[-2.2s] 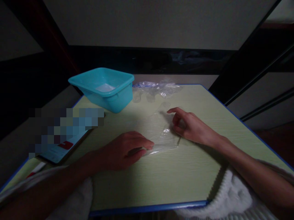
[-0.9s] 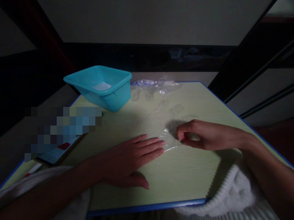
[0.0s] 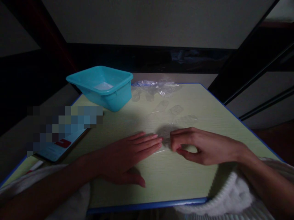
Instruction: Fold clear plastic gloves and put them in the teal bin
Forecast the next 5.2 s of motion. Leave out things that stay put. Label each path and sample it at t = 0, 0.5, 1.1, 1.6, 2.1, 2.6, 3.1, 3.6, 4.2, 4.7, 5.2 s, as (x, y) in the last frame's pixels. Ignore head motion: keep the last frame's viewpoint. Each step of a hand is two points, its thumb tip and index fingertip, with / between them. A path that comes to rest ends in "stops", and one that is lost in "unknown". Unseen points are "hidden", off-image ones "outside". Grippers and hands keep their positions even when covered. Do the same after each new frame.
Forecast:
clear plastic glove: (162, 130) (161, 130) (162, 131) (161, 131) (162, 130) (161, 130) (161, 130) (160, 130) (160, 131) (160, 132) (159, 136)
left hand: (148, 188)/(163, 145) (153, 192)/(164, 152) (145, 147)/(147, 126) (143, 142)/(145, 126) (142, 141)/(145, 126) (142, 141)/(145, 126) (141, 141)/(145, 126) (142, 141)/(145, 126) (139, 138)/(151, 134) (143, 146)/(152, 141) (152, 173)/(162, 160)
right hand: (183, 148)/(182, 157) (181, 155)/(177, 162) (174, 111)/(166, 109) (168, 108)/(162, 105) (170, 104)/(165, 103) (174, 109)/(169, 97) (179, 117)/(166, 111) (162, 135)/(157, 113) (171, 122)/(161, 118) (168, 123)/(159, 119) (163, 130)/(152, 122)

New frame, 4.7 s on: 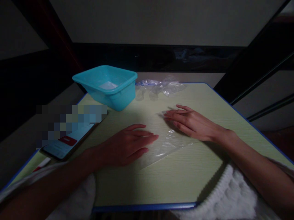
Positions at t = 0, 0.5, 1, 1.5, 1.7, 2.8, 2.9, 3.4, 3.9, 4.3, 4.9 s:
clear plastic glove: (164, 132) (164, 136) (161, 140) (162, 138) (162, 136) (162, 137) (162, 137) (162, 138) (162, 138) (161, 137) (164, 139)
left hand: (148, 147)/(157, 141) (157, 174)/(167, 161) (172, 211)/(183, 185) (164, 192)/(172, 167) (163, 191)/(171, 165) (138, 120)/(139, 112) (139, 121)/(140, 113) (140, 124)/(141, 116) (141, 124)/(141, 118) (141, 124)/(141, 118) (139, 122)/(140, 117)
right hand: (173, 123)/(163, 119) (168, 130)/(156, 122) (164, 140)/(150, 132) (173, 120)/(162, 115) (172, 120)/(162, 114) (171, 120)/(163, 117) (170, 121)/(163, 120) (169, 126)/(163, 124) (173, 117)/(163, 119) (172, 121)/(160, 124) (173, 128)/(159, 127)

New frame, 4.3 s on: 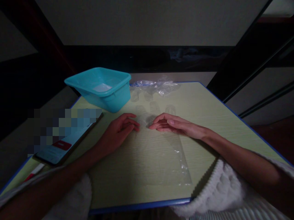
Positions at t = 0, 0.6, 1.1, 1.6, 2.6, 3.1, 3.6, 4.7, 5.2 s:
left hand: (136, 125)/(136, 119) (134, 123)/(135, 118) (132, 123)/(133, 116) (133, 122)/(134, 115) (136, 126)/(137, 119) (156, 175)/(155, 159) (148, 161)/(153, 169) (145, 168)/(148, 148) (141, 142)/(143, 135)
right hand: (165, 121)/(155, 124) (166, 128)/(154, 127) (171, 120)/(159, 121) (190, 187)/(189, 184) (198, 171)/(192, 176) (197, 144)/(198, 148) (202, 171)/(181, 142) (182, 145)/(168, 137) (183, 141)/(168, 135)

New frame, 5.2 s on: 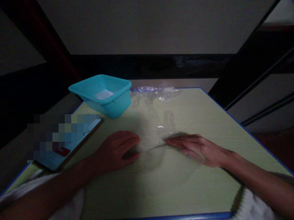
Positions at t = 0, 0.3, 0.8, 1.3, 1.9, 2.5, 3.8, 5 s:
clear plastic glove: (158, 145) (158, 146) (161, 137) (159, 129) (158, 129) stops
left hand: (139, 150)/(141, 142) (139, 146)/(141, 147) (138, 144)/(138, 147) (140, 140)/(138, 132) (138, 140)/(138, 123) (140, 139)/(136, 121) (153, 162)/(157, 136) (149, 169)/(157, 143)
right hand: (180, 152)/(166, 144) (181, 152)/(167, 144) (179, 135)/(171, 145) (167, 121)/(175, 133) (175, 129)/(176, 113) (174, 125)/(175, 113) (159, 154)/(157, 126) (169, 143)/(162, 120)

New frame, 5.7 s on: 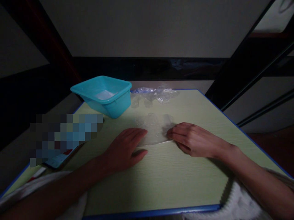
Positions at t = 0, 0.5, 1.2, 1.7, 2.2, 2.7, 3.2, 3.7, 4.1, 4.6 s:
clear plastic glove: (156, 129) (156, 128) (159, 130) (167, 144) (157, 141) (154, 139) (143, 147) (147, 143) (155, 144) (157, 148)
left hand: (144, 149)/(147, 133) (143, 147)/(147, 135) (140, 135)/(145, 133) (134, 136)/(138, 139) (138, 128)/(137, 133) (138, 128)/(138, 133) (132, 128)/(128, 132) (134, 122)/(132, 122) (136, 137)/(134, 124) (136, 138)/(133, 119)
right hand: (175, 140)/(170, 142) (173, 136)/(169, 136) (181, 124)/(179, 127) (202, 127)/(198, 128) (169, 122)/(172, 126) (167, 123)/(168, 120) (161, 139)/(160, 131) (170, 130)/(165, 125) (180, 137)/(174, 132) (184, 153)/(187, 148)

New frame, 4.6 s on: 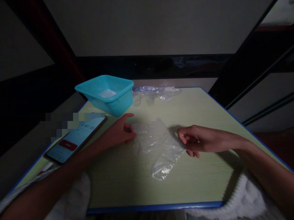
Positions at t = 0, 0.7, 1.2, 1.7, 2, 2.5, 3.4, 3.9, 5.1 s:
clear plastic glove: (159, 145) (158, 147) (157, 146) (157, 147) (157, 146) (158, 146) (158, 146) (158, 146) (155, 132)
left hand: (138, 136)/(135, 117) (144, 138)/(149, 126) (142, 138)/(148, 127) (150, 148)/(151, 128) (155, 158)/(153, 133) (154, 158)/(153, 133) (145, 144)/(152, 139) (145, 144)/(151, 142) (137, 129)/(140, 129)
right hand: (186, 151)/(189, 146) (163, 148)/(156, 122) (164, 147)/(158, 123) (163, 152)/(154, 125) (162, 155)/(155, 126) (162, 156)/(155, 127) (181, 157)/(180, 159) (178, 150)/(174, 151) (168, 129)/(177, 136)

